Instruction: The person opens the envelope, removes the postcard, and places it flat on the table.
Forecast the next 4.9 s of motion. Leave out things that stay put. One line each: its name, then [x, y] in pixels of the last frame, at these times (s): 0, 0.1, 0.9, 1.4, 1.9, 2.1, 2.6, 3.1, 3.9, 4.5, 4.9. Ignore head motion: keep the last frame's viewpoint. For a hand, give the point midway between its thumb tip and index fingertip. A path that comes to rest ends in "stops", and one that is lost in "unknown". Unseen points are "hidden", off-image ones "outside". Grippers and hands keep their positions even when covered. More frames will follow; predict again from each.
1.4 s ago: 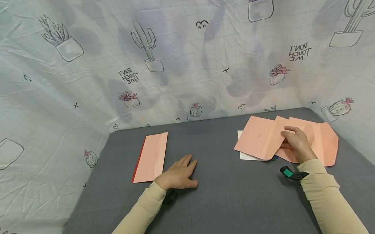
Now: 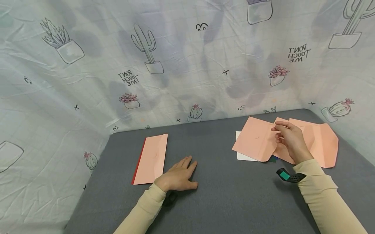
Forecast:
pink envelope: [151, 159] [151, 159] [151, 159] [152, 158] [153, 159] [153, 159] [155, 158] [159, 156] [180, 150] [198, 162] [201, 167]
left hand: [195, 174] [195, 174] [161, 148] [157, 151] [153, 151] [152, 151] [147, 144] [145, 140] [163, 138] [183, 146] [187, 150]
right hand: [275, 124] [274, 123] [253, 131] [244, 139] [241, 141] unknown

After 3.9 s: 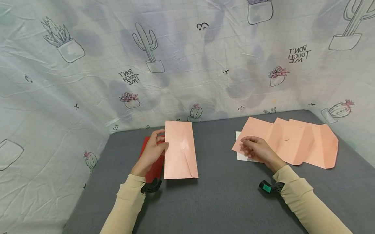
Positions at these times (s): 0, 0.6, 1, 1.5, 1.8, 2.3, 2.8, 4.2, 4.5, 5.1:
pink envelope: [180, 150] [198, 161] [201, 166] [200, 171] [203, 174] stops
left hand: [164, 137] [183, 146] [187, 150] [187, 156] [188, 158] [195, 165] [200, 179] stops
right hand: [242, 142] [242, 142] [242, 142] [242, 143] [242, 142] [242, 142] [241, 142] [209, 166] stops

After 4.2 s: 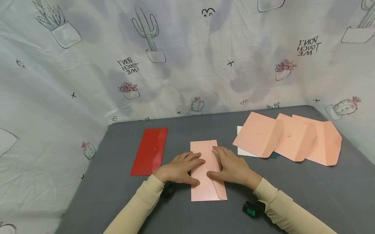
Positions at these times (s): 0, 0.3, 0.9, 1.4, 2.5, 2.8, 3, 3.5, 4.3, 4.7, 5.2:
right hand: [209, 161] [209, 163] [209, 163] [206, 165] [208, 162] [208, 160] [209, 160] [211, 158] [218, 153] [221, 152] [218, 157]

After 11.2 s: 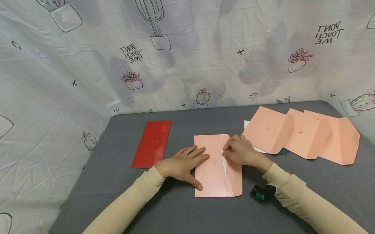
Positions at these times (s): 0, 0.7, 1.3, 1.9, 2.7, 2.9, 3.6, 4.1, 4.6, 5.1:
left hand: [205, 173] [198, 157] [199, 165] stops
right hand: [222, 156] [223, 155] [219, 157] [218, 154] [215, 153] [214, 153] [215, 150] [215, 151] [215, 150] [217, 148]

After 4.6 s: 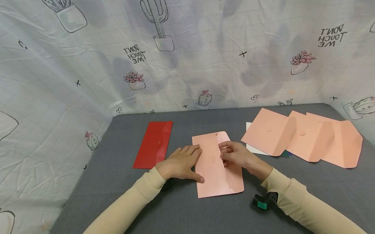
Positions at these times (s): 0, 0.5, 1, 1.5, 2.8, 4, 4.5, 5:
right hand: [217, 151] [219, 149] [219, 150] [219, 151] [222, 149] [225, 146] stops

